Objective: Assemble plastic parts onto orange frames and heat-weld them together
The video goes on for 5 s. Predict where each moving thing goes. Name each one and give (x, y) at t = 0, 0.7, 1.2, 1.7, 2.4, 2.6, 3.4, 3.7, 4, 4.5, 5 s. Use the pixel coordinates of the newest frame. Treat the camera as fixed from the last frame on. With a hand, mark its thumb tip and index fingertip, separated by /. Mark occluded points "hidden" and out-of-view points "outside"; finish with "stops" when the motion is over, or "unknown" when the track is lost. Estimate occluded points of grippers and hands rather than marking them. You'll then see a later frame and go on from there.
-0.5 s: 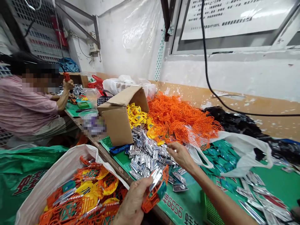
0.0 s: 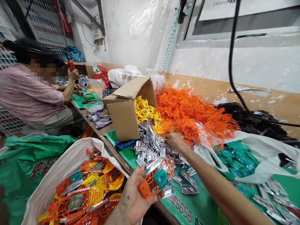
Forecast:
orange toy car frame with teal canopy: (157, 178) (160, 180) (195, 204) outside outside (209, 223) (200, 223) (198, 222) outside outside outside
yellow plastic hood with blue stripes: hidden (169, 142) (213, 209) outside outside outside outside outside outside (208, 223) outside
left hand: (145, 165)/(152, 168) (152, 172)/(155, 170) (195, 217)/(196, 195) outside/(199, 198) outside/(221, 217) outside outside outside outside (206, 223)/outside outside
right hand: (163, 139)/(164, 137) (173, 135)/(173, 137) (229, 203)/(216, 200) (215, 213)/(201, 198) outside/(214, 197) outside/(220, 211) outside/(227, 217) outside/(224, 217) outside/(212, 205) outside/(201, 205) outside/(231, 220)

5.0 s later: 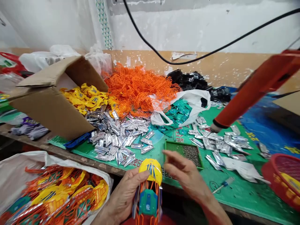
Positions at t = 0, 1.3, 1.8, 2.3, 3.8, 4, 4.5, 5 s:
orange toy car frame with teal canopy: (148, 201) (155, 179) (156, 177) (158, 174) (156, 182) stops
yellow plastic hood with blue stripes: (150, 171) (156, 163) (157, 160) stops
orange corded electric screwdriver: (255, 89) (210, 117) (204, 122) (205, 122) (184, 123) (184, 122) (189, 122) (187, 120)
left hand: (151, 170)/(153, 176) (157, 163)/(159, 169) unknown
right hand: (169, 162)/(166, 153) (189, 135)/(193, 118) (183, 140)/(186, 139) (183, 141)/(184, 133) (174, 137)/(181, 118) stops

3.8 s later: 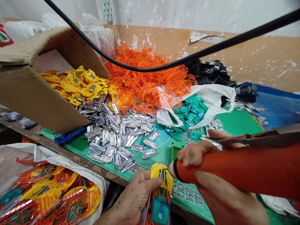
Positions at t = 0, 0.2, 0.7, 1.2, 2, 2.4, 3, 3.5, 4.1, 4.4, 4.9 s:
orange toy car frame with teal canopy: (159, 208) (160, 208) (161, 209) (160, 209) (160, 209) (152, 198) stops
yellow plastic hood with blue stripes: (162, 176) (163, 176) (163, 176) (163, 176) (162, 176) (153, 164) (157, 166) stops
orange corded electric screwdriver: (244, 167) (244, 166) (254, 166) hidden (280, 168) hidden hidden hidden hidden hidden hidden
left hand: (169, 179)/(170, 185) (168, 179)/(170, 184) (170, 180)/(173, 187) (169, 179)/(172, 186) (168, 178)/(171, 183) (152, 166)/(158, 163) (155, 167)/(163, 168) (155, 169)/(162, 169) stops
right hand: (199, 168)/(212, 135) (199, 166)/(211, 134) (199, 167)/(213, 137) (199, 168)/(212, 138) (210, 163)/(229, 131) (225, 167)/(249, 131) (229, 178)/(237, 141) (237, 182)/(239, 135) (234, 184)/(248, 149) (240, 185)/(247, 139) (233, 186)/(236, 136)

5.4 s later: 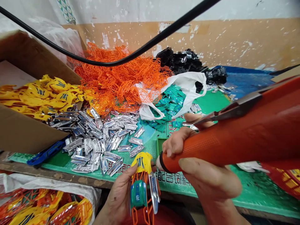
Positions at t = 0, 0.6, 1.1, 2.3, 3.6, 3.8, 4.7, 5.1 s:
orange toy car frame with teal canopy: (142, 194) (143, 194) (144, 194) (144, 192) (156, 203) (154, 208) (155, 208) (154, 211)
yellow plastic hood with blue stripes: (142, 162) (143, 163) (143, 163) (143, 161) (152, 170) (151, 174) stops
orange corded electric screwdriver: (237, 134) (240, 135) (240, 134) (247, 129) (258, 148) (248, 154) (231, 151) (238, 156)
left hand: (140, 165)/(146, 160) (143, 167)/(147, 160) (144, 168)/(147, 158) (143, 165)/(148, 159) (155, 174)/(159, 176) (156, 176)/(161, 178) (155, 177)/(162, 183) (155, 179)/(159, 186)
right hand: (184, 160)/(191, 122) (182, 161)/(189, 118) (174, 161)/(181, 151) (175, 156)/(181, 152) (217, 158)/(224, 114) (200, 165)/(206, 119) (172, 164)/(186, 129) (175, 169)/(189, 133)

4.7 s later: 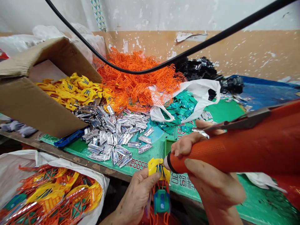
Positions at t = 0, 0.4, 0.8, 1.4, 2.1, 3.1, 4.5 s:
orange toy car frame with teal canopy: (160, 200) (159, 202) (158, 203) (154, 198) (155, 189) stops
yellow plastic hood with blue stripes: (158, 169) (158, 171) (156, 171) (155, 170) (154, 165) (154, 163) (153, 162)
orange corded electric screwdriver: (241, 147) (247, 152) (261, 156) (253, 138) (238, 140) (238, 137) (208, 152)
left hand: (163, 172)/(168, 180) (163, 174)/(165, 182) (161, 176)/(160, 185) (157, 171)/(161, 176) (156, 168)/(158, 166) (157, 166)/(159, 170) (156, 162)/(159, 167)
right hand: (187, 155)/(201, 127) (189, 160)/(203, 132) (184, 164)/(201, 137) (198, 146)/(212, 121) (192, 149)/(195, 138) (203, 144)/(214, 126) (187, 154)/(195, 135)

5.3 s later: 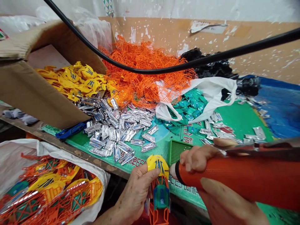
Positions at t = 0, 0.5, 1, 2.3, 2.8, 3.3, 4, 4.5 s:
orange toy car frame with teal canopy: (160, 196) (156, 195) (156, 189) (160, 186) (158, 189) (158, 191) (158, 194) (157, 193)
yellow plastic hood with blue stripes: (158, 166) (155, 164) (156, 164) (160, 160) (160, 162) (159, 163) (162, 169) (161, 169)
orange corded electric screwdriver: (244, 176) (276, 172) (258, 150) (269, 147) (248, 156) (241, 151) (238, 156) (238, 163)
left hand: (161, 169)/(162, 177) (160, 168)/(160, 173) (160, 169)/(161, 173) (158, 162)/(160, 166) (156, 160)/(160, 166) (155, 161)/(157, 170) (155, 161)/(163, 167) (156, 163)/(160, 169)
right hand: (202, 173)/(216, 144) (229, 166)/(254, 131) (206, 155)/(206, 150) (208, 153)/(220, 134) (209, 156)/(221, 128) (192, 160)/(206, 135) (196, 160)/(209, 125) (203, 169)/(201, 149)

